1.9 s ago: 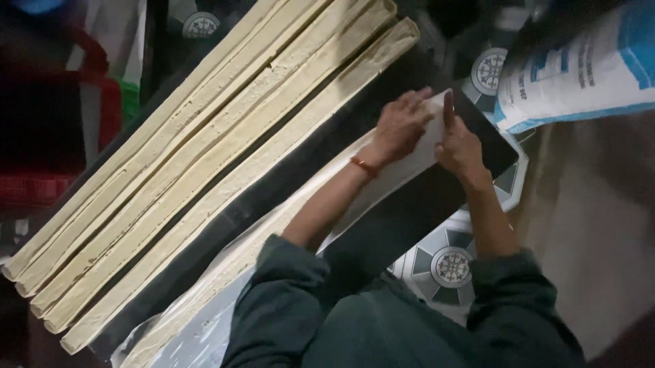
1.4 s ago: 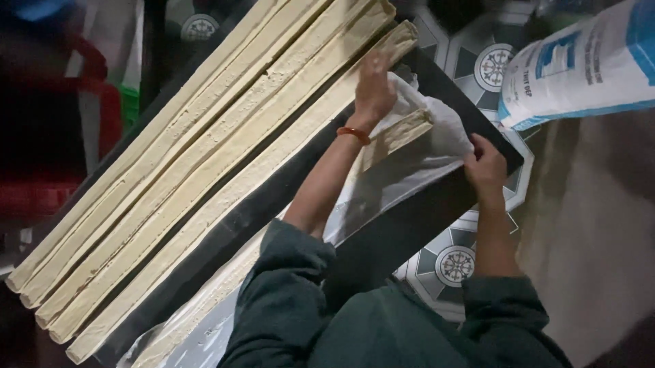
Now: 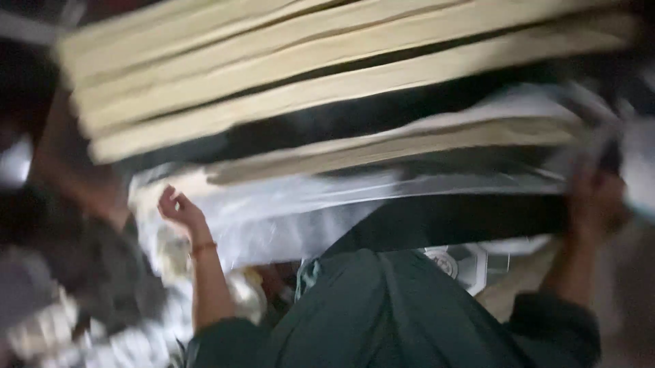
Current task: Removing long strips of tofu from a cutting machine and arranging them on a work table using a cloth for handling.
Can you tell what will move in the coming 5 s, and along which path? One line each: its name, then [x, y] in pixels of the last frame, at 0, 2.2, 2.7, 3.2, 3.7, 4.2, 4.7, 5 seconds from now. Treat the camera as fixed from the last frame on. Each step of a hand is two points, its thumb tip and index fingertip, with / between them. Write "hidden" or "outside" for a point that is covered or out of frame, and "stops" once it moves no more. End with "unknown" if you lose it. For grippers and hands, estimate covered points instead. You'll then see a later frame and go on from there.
thin white cloth: [363, 192] [349, 120] [389, 210] [369, 224] stops
long tofu strip: [363, 153] [332, 127] [358, 106] [338, 112] [334, 110] [324, 120] [290, 124] [276, 128]
left hand: [175, 197]/[171, 189] [40, 196]/[18, 196] [126, 235]/[120, 234] [202, 177]/[182, 169] [306, 117]/[305, 99] [281, 147]/[262, 114] [190, 145]/[186, 134] [174, 163]/[163, 145]

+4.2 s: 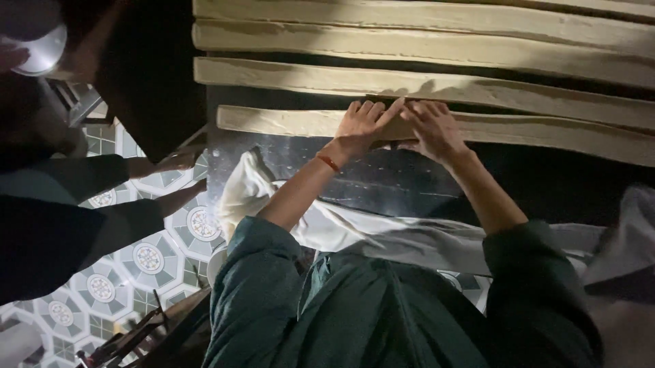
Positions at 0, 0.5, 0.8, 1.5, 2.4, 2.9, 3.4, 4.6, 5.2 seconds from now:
long tofu strip: [440, 126] [409, 120] [388, 118] [355, 114] [348, 115] [355, 115] [374, 115] [453, 130] [491, 138]
left hand: [390, 139]/[401, 102] [313, 109]/[316, 95] [274, 119]/[273, 96] [220, 117]/[209, 82] [228, 117]/[215, 85] [260, 104]/[255, 83] [322, 108]/[327, 90] [481, 152]/[519, 118] [597, 170]/[650, 147]
right hand: [406, 140]/[398, 108] [342, 129]/[326, 97] [305, 126]/[289, 96] [252, 123]/[225, 88] [244, 118]/[232, 92] [277, 121]/[263, 92] [333, 123]/[332, 100] [519, 154]/[532, 119] [647, 172]/outside

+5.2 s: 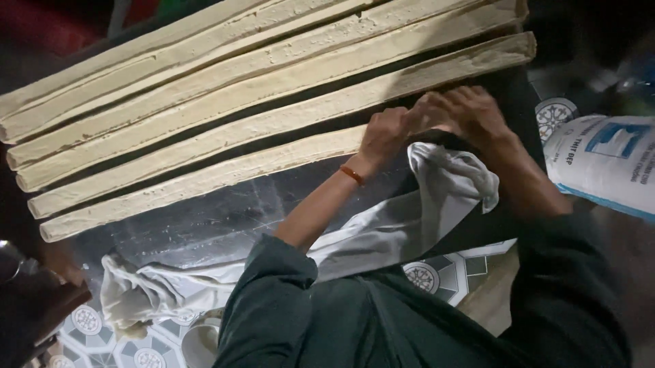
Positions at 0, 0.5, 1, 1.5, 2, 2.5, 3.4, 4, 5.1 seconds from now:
long tofu strip: [287, 156] [272, 157] [203, 180] [194, 181] [193, 180] [251, 164] [294, 149] [311, 148] [309, 145]
left hand: [410, 137]/[417, 107] [350, 182]/[349, 160] [130, 226]/[94, 217] [161, 203]/[135, 182] [161, 182]/[147, 175] [250, 173]/[230, 151] [358, 148]/[357, 124] [436, 131]/[450, 104] [319, 155]/[319, 125]
right hand: [433, 125]/[429, 94] [466, 176]/[471, 176] [298, 158]/[297, 140] [170, 203]/[142, 183] [204, 187]/[175, 170] [247, 175]/[218, 153] [372, 139]/[361, 116] [462, 128]/[455, 96] [346, 150]/[328, 125]

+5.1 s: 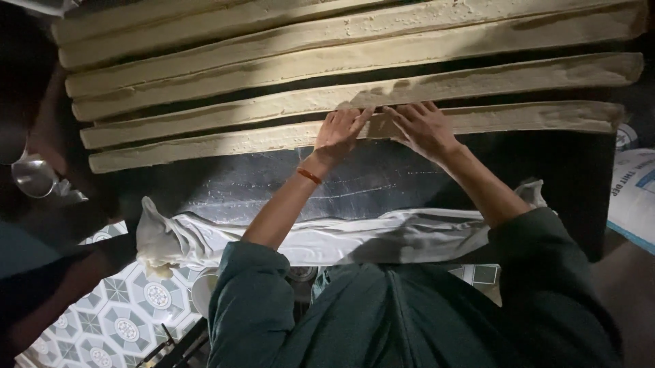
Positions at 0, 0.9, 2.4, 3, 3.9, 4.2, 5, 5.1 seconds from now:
long tofu strip: [358, 127] [343, 131] [356, 129] [351, 131] [334, 116] stops
left hand: [363, 138]/[373, 109] [494, 134]/[526, 108] [370, 138]/[382, 109] [429, 135]/[451, 106] [207, 173]/[198, 165] [159, 170]/[152, 165] [232, 169]/[229, 155] [251, 175]/[248, 161]
right hand: [394, 139]/[383, 111] [510, 126]/[518, 103] [407, 139]/[401, 115] [452, 133]/[447, 105] [278, 190]/[263, 171] [195, 188]/[178, 172] [248, 173]/[241, 157] [271, 176]/[266, 159]

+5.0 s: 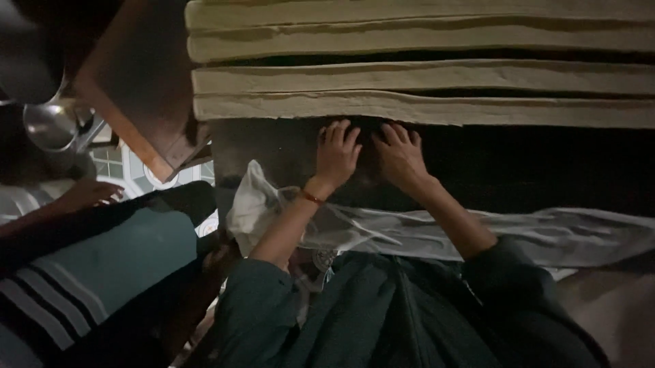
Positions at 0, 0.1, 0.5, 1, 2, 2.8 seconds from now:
thin white cloth: [420, 233] [420, 233] [420, 233] [420, 233] [420, 233] [354, 174]
left hand: [360, 147]/[360, 131] [380, 156]/[381, 140] [443, 155]/[450, 137] [543, 163]/[549, 141] [594, 185]/[615, 166] [364, 300]/[356, 293]
right hand: [382, 153]/[374, 135] [405, 160]/[400, 141] [463, 163]/[464, 134] [562, 162]/[572, 138] outside [490, 225]/[490, 200]

